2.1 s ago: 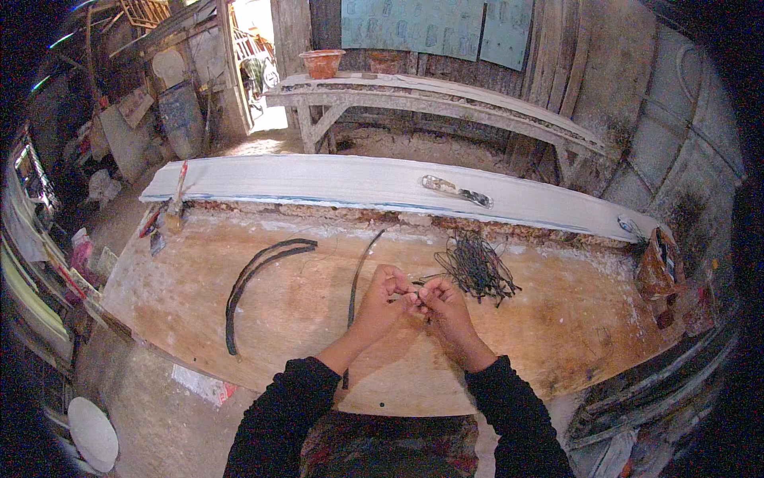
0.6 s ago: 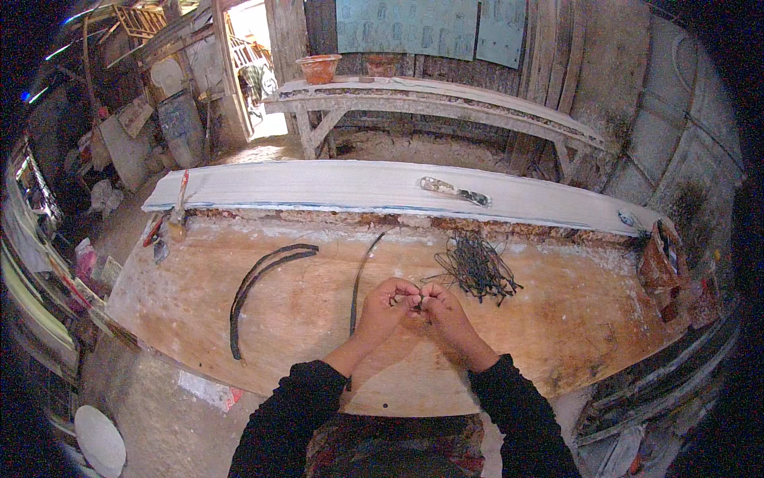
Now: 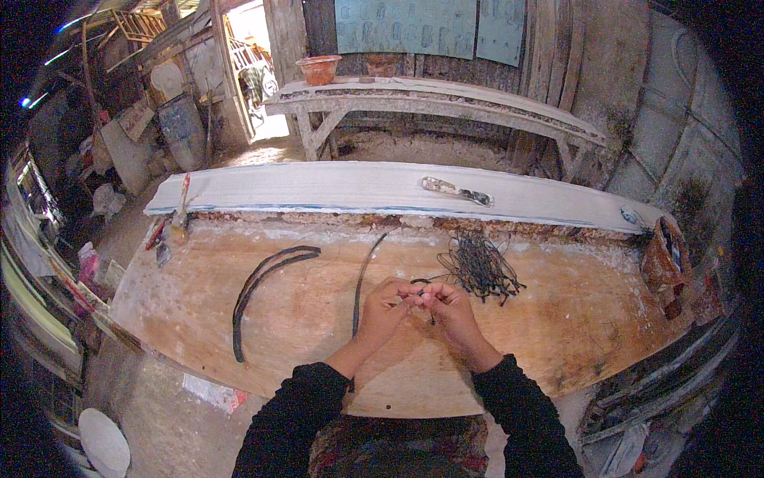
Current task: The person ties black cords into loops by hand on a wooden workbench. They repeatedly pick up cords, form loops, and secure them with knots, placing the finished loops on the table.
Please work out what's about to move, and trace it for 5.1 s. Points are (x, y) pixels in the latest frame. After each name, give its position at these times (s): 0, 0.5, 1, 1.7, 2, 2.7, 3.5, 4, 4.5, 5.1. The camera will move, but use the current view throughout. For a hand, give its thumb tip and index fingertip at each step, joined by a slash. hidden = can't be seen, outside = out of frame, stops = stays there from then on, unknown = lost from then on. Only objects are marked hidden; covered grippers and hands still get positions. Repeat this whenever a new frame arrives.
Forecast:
black rubber cord: (419, 284) (421, 288) (411, 302) (421, 300) (418, 284) (405, 287) (414, 282) (387, 309) (431, 299) (420, 280)
left hand: (417, 298)/(418, 290) (415, 298)/(415, 294) (394, 286)/(400, 284) (419, 308)/(414, 278) (399, 289)/(396, 272) (396, 289)/(388, 264) (387, 288)/(389, 282) (382, 278)/(378, 276) (418, 321)/(413, 317) (396, 288)/(390, 285)
right hand: (425, 296)/(422, 297) (422, 298)/(421, 298) (420, 301)/(427, 300) (426, 292)/(427, 291) (446, 279)/(447, 280) (421, 307)/(424, 294) (441, 287)/(446, 287) (400, 342)/(399, 337) (441, 283)/(446, 283) (449, 280)/(452, 280)

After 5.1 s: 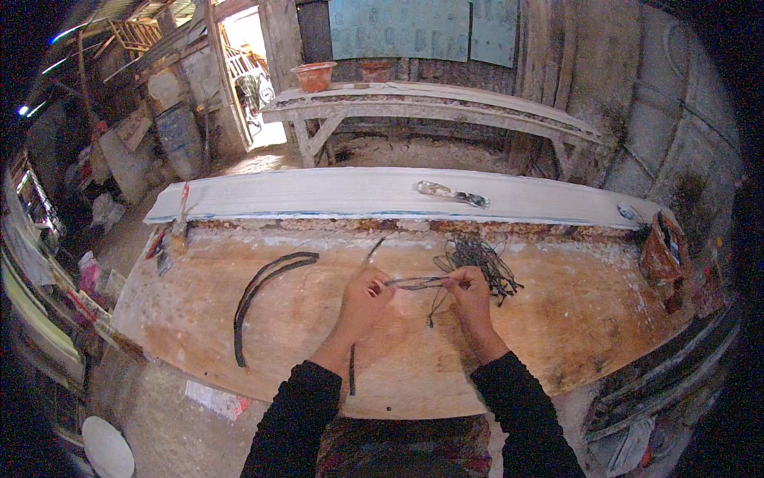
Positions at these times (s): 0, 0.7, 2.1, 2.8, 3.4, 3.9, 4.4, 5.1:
black rubber cord: (417, 283) (387, 302) (383, 306) (409, 298) (440, 296) (415, 283) (384, 307) (434, 301)
left hand: (392, 292)/(387, 289) (376, 280)/(373, 278) (371, 275)/(365, 275) (393, 292)/(393, 289) (430, 328)/(425, 329) (391, 289)/(384, 288) (377, 281)/(373, 283) (417, 316)/(414, 314)
right hand: (445, 282)/(448, 282) (400, 332)/(403, 330) (400, 339)/(397, 336) (420, 307)/(428, 309) (452, 275)/(451, 267) (442, 284)/(447, 282) (395, 342)/(393, 338) (441, 285)/(450, 286)

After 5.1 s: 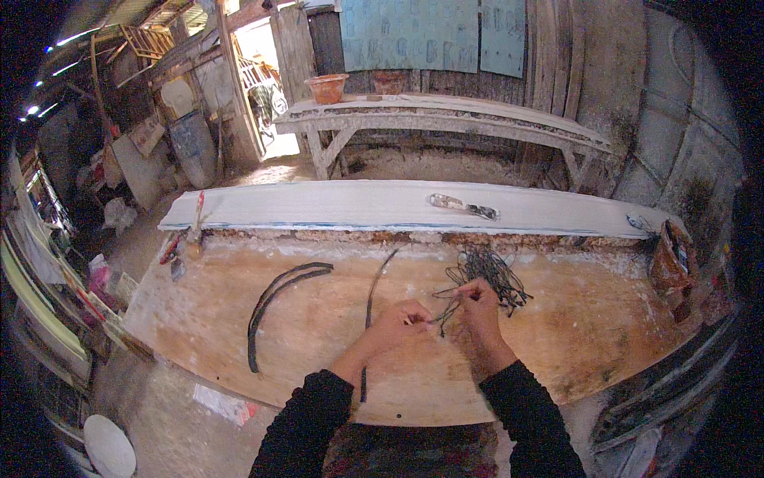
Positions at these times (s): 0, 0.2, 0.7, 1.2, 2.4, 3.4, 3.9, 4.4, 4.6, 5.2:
black rubber cord: (446, 311) (453, 315) (429, 295) (399, 315) (444, 307) (414, 312) (448, 314) (447, 314) (442, 315) (398, 314)
left hand: (430, 325)/(426, 323) (445, 344)/(442, 339) (408, 301)/(402, 300) (390, 289)/(384, 290) (432, 324)/(425, 322) (405, 300)/(401, 297) (432, 333)/(431, 331) (435, 344)/(428, 339) (428, 337)/(422, 333) (394, 289)/(387, 292)
right hand: (453, 296)/(462, 297) (461, 289)/(466, 291) (457, 293)/(459, 293) (414, 342)/(412, 342) (458, 291)/(458, 289) (422, 335)/(426, 333) (452, 296)/(450, 291) (451, 296)/(449, 290) (451, 293)/(451, 289) (410, 346)/(406, 344)

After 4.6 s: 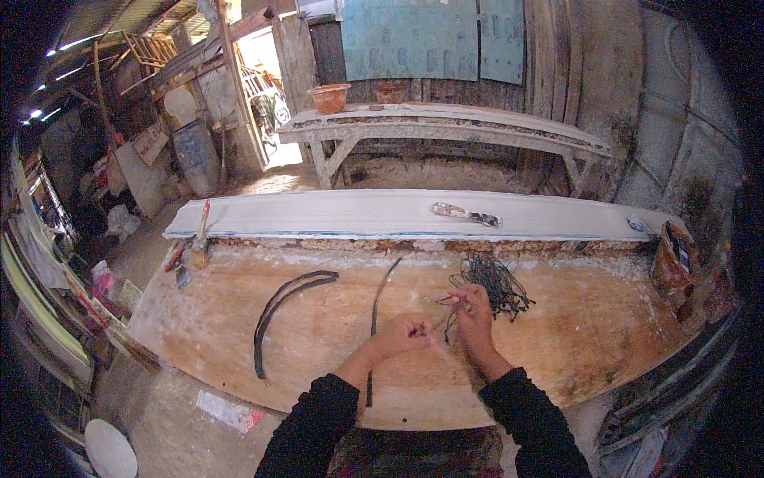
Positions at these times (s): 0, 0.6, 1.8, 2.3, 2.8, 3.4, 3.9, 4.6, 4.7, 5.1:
black rubber cord: (446, 321) (403, 321) (452, 318) (404, 317) (412, 328) (452, 319) (450, 315) (402, 324) (409, 327) (413, 329)
left hand: (433, 343)/(426, 339) (399, 297)/(392, 299) (442, 341)/(439, 340) (394, 296)/(388, 296) (407, 309)/(405, 308) (445, 344)/(442, 340) (434, 331)/(432, 330) (403, 302)/(396, 303) (410, 304)/(404, 304) (411, 307)/(407, 303)
right hand: (455, 299)/(455, 296) (415, 352)/(411, 351) (459, 298)/(459, 295) (419, 344)/(418, 340) (416, 351)/(418, 351) (457, 300)/(461, 303) (466, 293)/(466, 292) (410, 355)/(407, 355) (409, 359)/(409, 359) (413, 354)/(418, 355)

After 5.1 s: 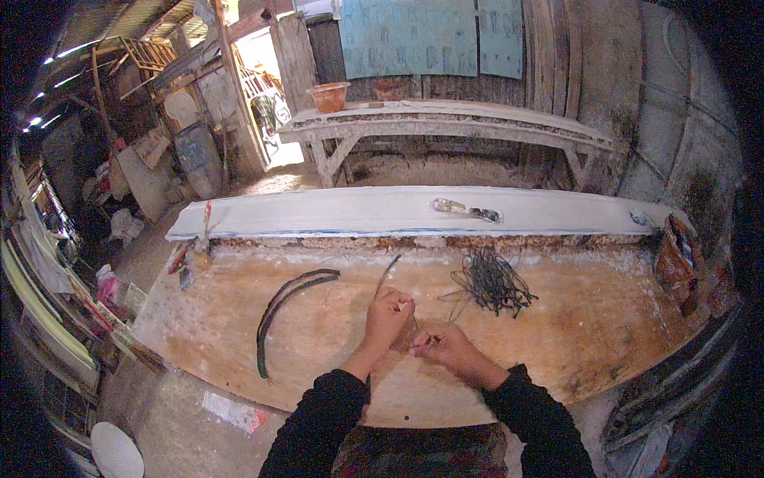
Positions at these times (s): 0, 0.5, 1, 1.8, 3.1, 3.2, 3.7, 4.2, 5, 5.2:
black rubber cord: (414, 326) (451, 316) (453, 315) (404, 305) hidden hidden hidden hidden hidden hidden
black rubber cord: (380, 287) (380, 287) (380, 287) (380, 287) (385, 302) (393, 300) (413, 302) (441, 289) (444, 247) (455, 248)
left hand: (412, 304)/(408, 300) (444, 335)/(443, 333) (451, 345)/(451, 346) (384, 282)/(386, 285) (385, 305)/(380, 301) (390, 304)/(386, 300) (409, 304)/(412, 298) (408, 303)/(411, 296) (415, 307)/(413, 300) (422, 309)/(420, 304)
right hand: (414, 351)/(419, 352) (454, 300)/(461, 304) (450, 294)/(451, 295) (423, 332)/(431, 333) (469, 291)/(475, 282) (457, 300)/(461, 283) (442, 309)/(449, 326) (515, 264)/(507, 266) (443, 309)/(444, 310) (437, 313)/(438, 315)

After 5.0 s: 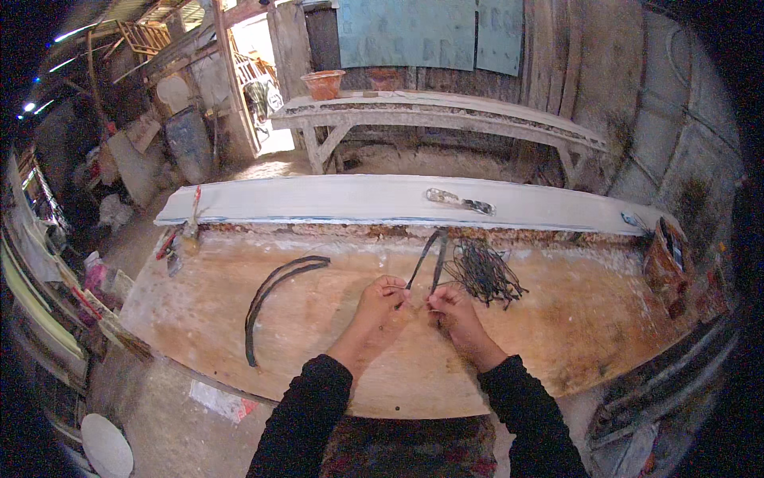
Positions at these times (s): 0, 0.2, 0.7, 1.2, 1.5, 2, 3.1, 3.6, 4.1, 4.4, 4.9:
black rubber cord: (439, 233) (450, 235) (461, 245) (446, 235) (443, 234) (467, 271) (415, 236) (407, 235) (368, 251) (357, 275) (359, 258)
left hand: (407, 293)/(404, 286) (413, 295)/(412, 290) (419, 297)/(420, 293) (423, 306)/(424, 290) (424, 310)/(423, 288) (426, 328)/(428, 311) (413, 299)/(412, 285) (413, 299)/(416, 287) (414, 293)/(418, 287) stops
right hand: (435, 296)/(435, 297) (428, 300)/(429, 302) (424, 304)/(427, 305) (426, 302)/(433, 302) (428, 299)/(434, 295) (468, 272)/(466, 264) (429, 313)/(422, 302) (427, 313)/(423, 307) (428, 302)/(431, 300) (431, 297)/(430, 294) (424, 305)/(423, 300)

